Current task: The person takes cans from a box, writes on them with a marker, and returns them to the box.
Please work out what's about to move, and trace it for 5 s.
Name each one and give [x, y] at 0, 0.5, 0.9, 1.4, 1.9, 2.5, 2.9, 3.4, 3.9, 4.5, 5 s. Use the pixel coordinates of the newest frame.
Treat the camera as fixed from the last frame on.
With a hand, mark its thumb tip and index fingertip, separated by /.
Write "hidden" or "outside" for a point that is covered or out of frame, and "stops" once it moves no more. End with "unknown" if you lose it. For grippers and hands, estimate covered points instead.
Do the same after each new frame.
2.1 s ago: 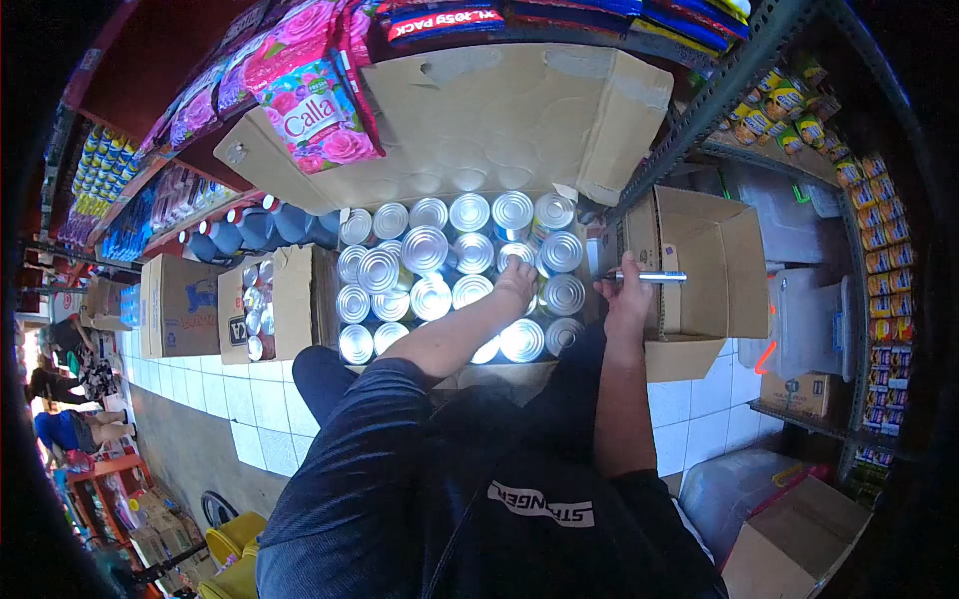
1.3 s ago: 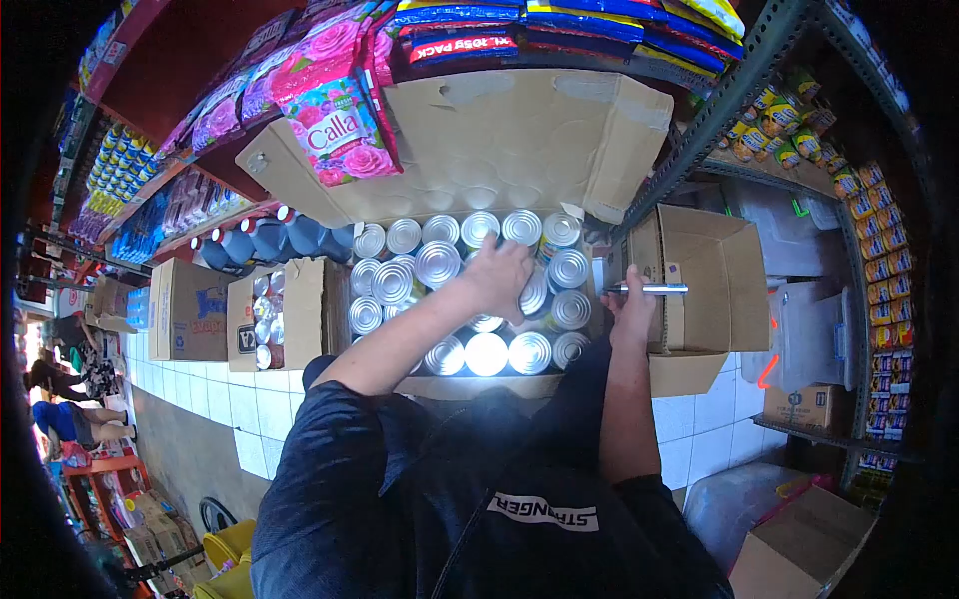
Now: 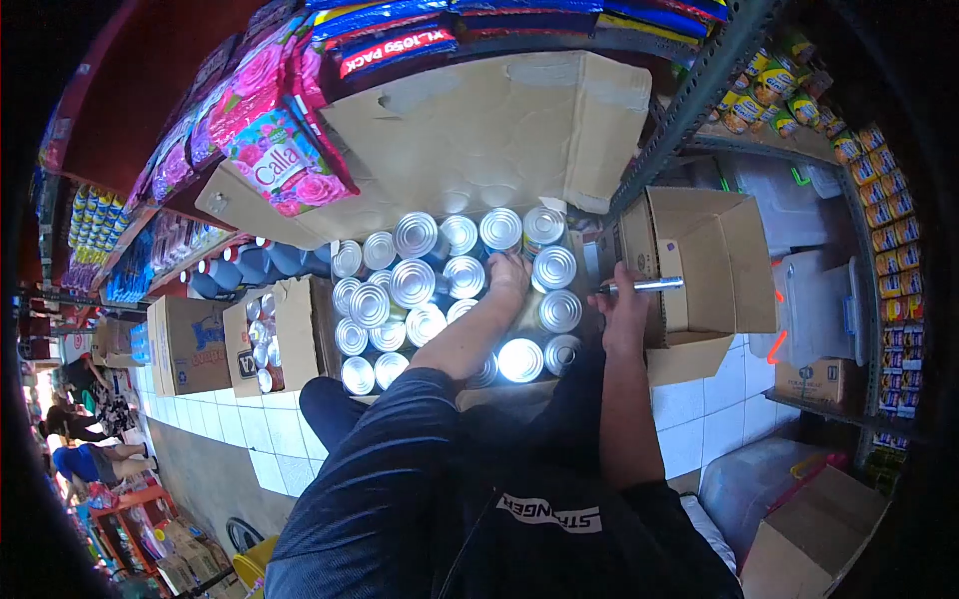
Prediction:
silver marker pen: [646, 285] [648, 293] [691, 369] [698, 404] [690, 383] [680, 374] [669, 363] [667, 361] [665, 364] [672, 364] [674, 364]
yellow and blue can: [515, 270] [517, 297] [575, 381] [610, 388] [590, 384] [598, 376] [591, 374] stops
left hand: [517, 277]/[519, 259] [500, 321]/[493, 269] [560, 392]/[571, 336] [600, 409]/[587, 369] [603, 406]/[586, 337] [609, 397]/[589, 337] [606, 397]/[582, 338] stops
right hand: [621, 266]/[615, 277] [628, 270]/[620, 280] [699, 347]/[680, 352] [703, 378]/[685, 382] [678, 354]/[666, 366] [655, 345]/[647, 365] [641, 339]/[637, 358] [635, 339]/[634, 359] [635, 343]/[634, 364] [645, 339]/[642, 358] [648, 341]/[644, 362]

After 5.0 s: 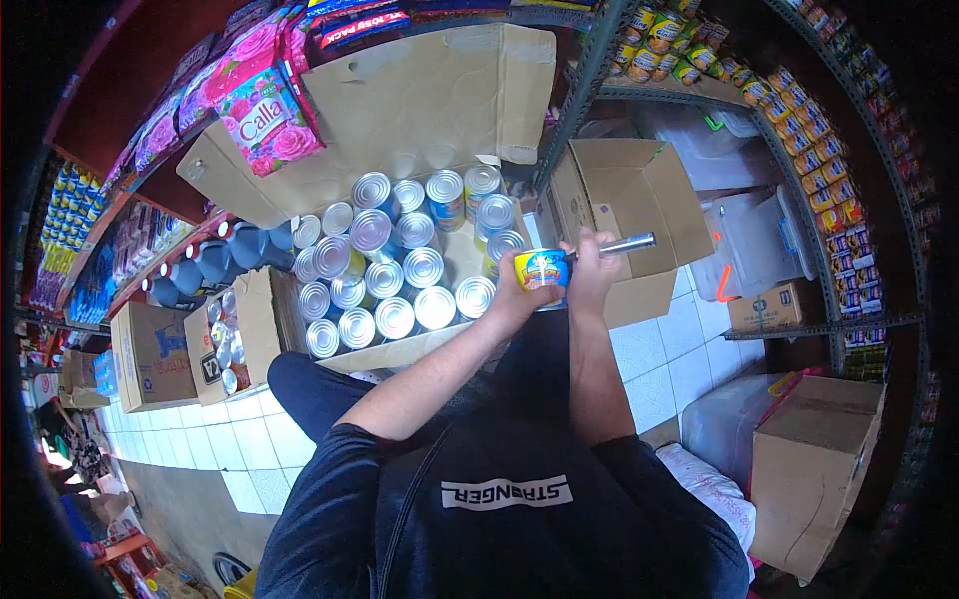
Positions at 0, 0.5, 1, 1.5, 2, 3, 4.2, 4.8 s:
yellow and blue can: [541, 274] [540, 276] [460, 215] [467, 238] [465, 247] stops
yellow and blue can: [444, 195] [444, 195] [444, 195] [444, 195] [444, 195] [453, 186] [546, 257] [540, 264]
left hand: [559, 292]/[523, 251] [557, 287]/[525, 255] [465, 195]/[437, 182] [470, 260]/[464, 219] [462, 263]/[460, 235] [468, 203]/[444, 166] [550, 268]/[537, 247] [558, 272]/[528, 237]
right hand: [585, 231]/[586, 250] [591, 230]/[590, 248] [628, 236]/[612, 246] [609, 227]/[594, 238] [600, 219]/[587, 233] [595, 220]/[581, 229] [614, 227]/[604, 242] [588, 225]/[586, 243]

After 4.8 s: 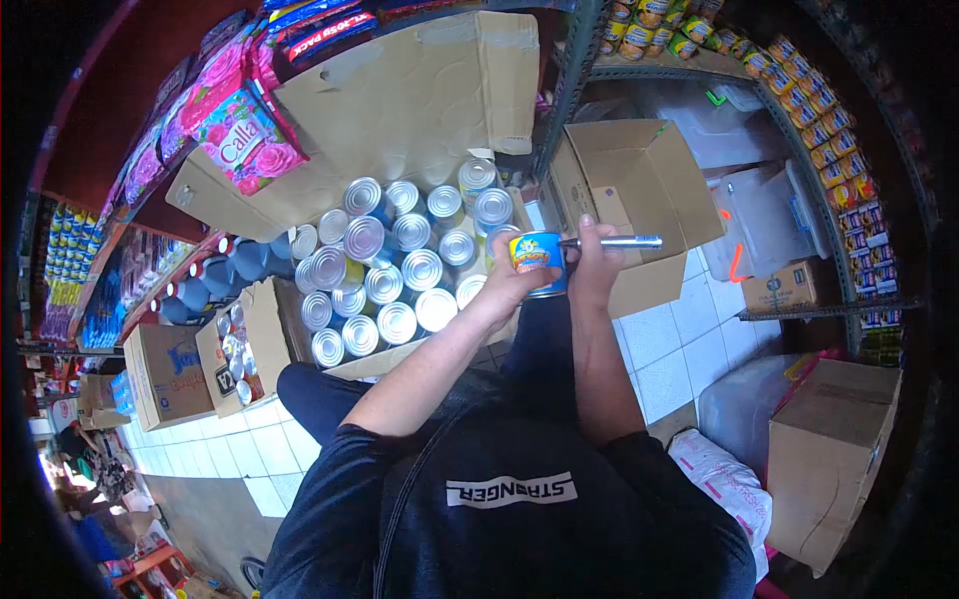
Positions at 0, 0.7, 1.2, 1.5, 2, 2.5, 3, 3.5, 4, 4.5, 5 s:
silver marker pen: [614, 241] [601, 228] [603, 228] [599, 226] [604, 226] [599, 224] [615, 239] [624, 240] [610, 229] [602, 222] [601, 222]
yellow and blue can: [538, 262] [537, 261] [537, 262] [535, 261] [534, 261] [535, 261] [535, 268] [508, 241] [448, 195] [458, 225] [455, 233]
left hand: [556, 270]/[524, 234] [562, 278]/[519, 239] [563, 278]/[522, 241] [561, 279]/[520, 242] [560, 278]/[517, 242] [556, 277]/[514, 241] [536, 256]/[518, 242] [508, 233]/[487, 212] [459, 205]/[430, 168] [460, 247]/[448, 206] [467, 254]/[448, 209]
right hand: [585, 218]/[584, 237] [560, 214]/[568, 237] [563, 217]/[571, 240] [563, 218]/[571, 241] [565, 214]/[574, 233] [562, 216]/[570, 233] [610, 217]/[602, 232] [625, 219]/[610, 227] [601, 209]/[590, 220] [594, 201]/[582, 213] [593, 201]/[580, 214]

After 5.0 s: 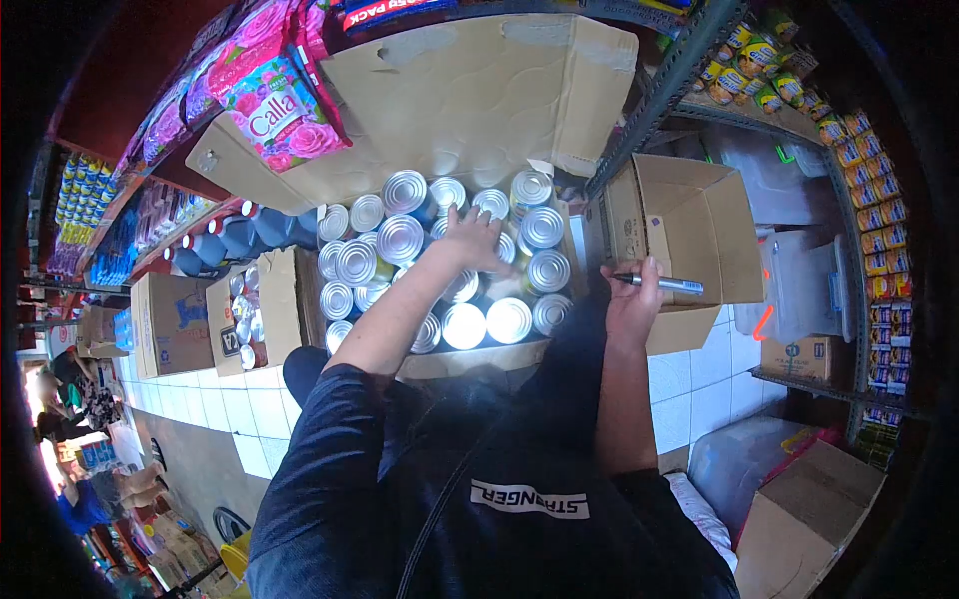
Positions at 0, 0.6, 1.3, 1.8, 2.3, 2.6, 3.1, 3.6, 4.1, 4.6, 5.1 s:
silver marker pen: [658, 283] [654, 269] [658, 278] [710, 325] [700, 306] [682, 305] [673, 293] stops
yellow and blue can: [490, 205] [490, 200] [499, 198] [623, 313] [604, 307] [599, 307] [595, 304] stops
left hand: [508, 276]/[495, 220] [501, 210]/[500, 194] [488, 215]/[477, 179] [610, 331]/[594, 301] [619, 331]/[602, 267] [616, 334]/[588, 277] [612, 328]/[586, 278] [612, 327]/[584, 278] [608, 327]/[578, 276] stops
right hand: [656, 259]/[639, 268] [652, 250]/[634, 261] [654, 255]/[639, 262] [723, 303]/[697, 301] [689, 272]/[676, 288] [653, 271]/[650, 292] [634, 266]/[636, 289] stops

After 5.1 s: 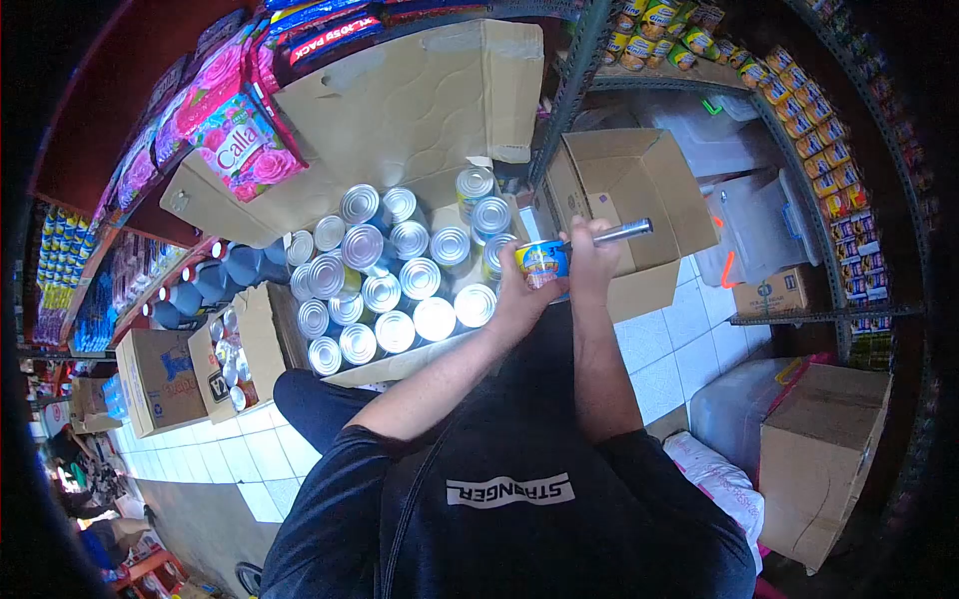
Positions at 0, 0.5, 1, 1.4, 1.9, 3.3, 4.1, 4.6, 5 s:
silver marker pen: [611, 234] [612, 247] [606, 233] [600, 227] [599, 226] [596, 224] stops
yellow and blue can: [451, 247] [451, 247] [451, 247] [451, 247] [451, 247] [455, 242] [435, 193] stops
yellow and blue can: [542, 267] [538, 274] [437, 170] [441, 199] [441, 200] [440, 205] hidden hidden hidden
left hand: [562, 282]/[523, 243] [541, 257]/[522, 248] [451, 180]/[422, 140] [440, 219]/[440, 181] [445, 220]/[440, 185] [459, 266]/[460, 225] [450, 207]/[444, 181] [466, 229]/[463, 219] [463, 279]/[465, 277]
right hand: [577, 219]/[580, 240] [611, 223]/[601, 237] [599, 214]/[589, 225] [592, 208]/[583, 220] [589, 209]/[580, 218] [585, 205]/[575, 215] stops

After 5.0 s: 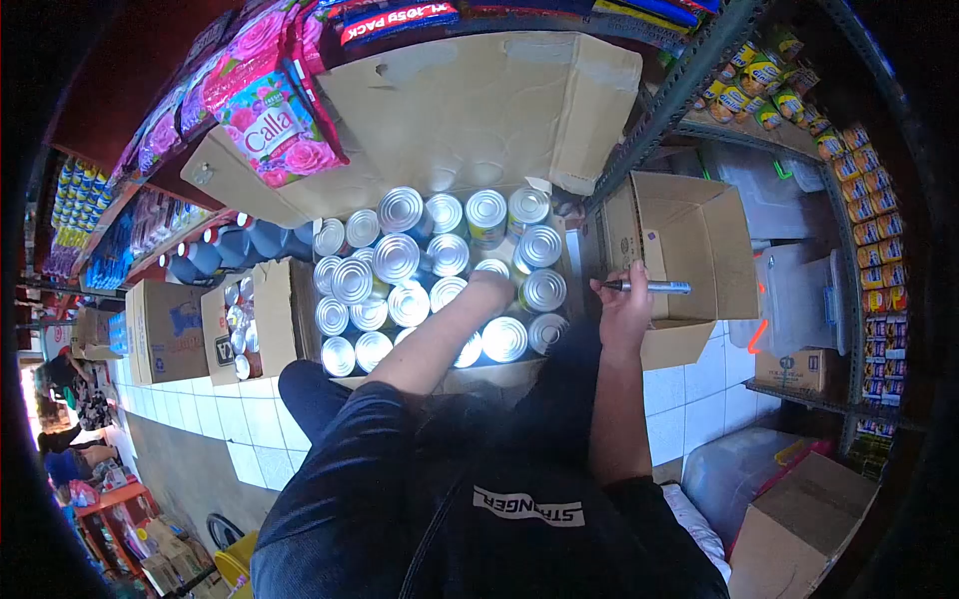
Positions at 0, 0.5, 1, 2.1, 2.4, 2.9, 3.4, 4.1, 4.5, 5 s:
silver marker pen: [647, 286] [644, 284] [642, 282] [643, 292] [642, 292] [651, 300] [669, 323] [683, 355] [679, 352] [692, 359]
yellow and blue can: [396, 258] [396, 258] [389, 265] [430, 256] [433, 262] [553, 334] [594, 356] [600, 342] [597, 350] [576, 340]
left hand: [496, 305]/[499, 301] [497, 291]/[496, 290] [439, 256]/[424, 219] [402, 257]/[451, 251] [410, 257]/[463, 258] [549, 360]/[548, 295] [594, 397]/[603, 321] [609, 314]/[602, 303] [581, 312]/[597, 313] [565, 308]/[574, 309]
right hand: [641, 265]/[627, 276] [639, 261]/[626, 272] [637, 258]/[626, 270] [636, 266]/[628, 284] [634, 266]/[629, 286] [656, 277]/[639, 278] [684, 306]/[657, 311] [705, 338]/[674, 346] [695, 334]/[668, 341] [706, 341]/[684, 344]

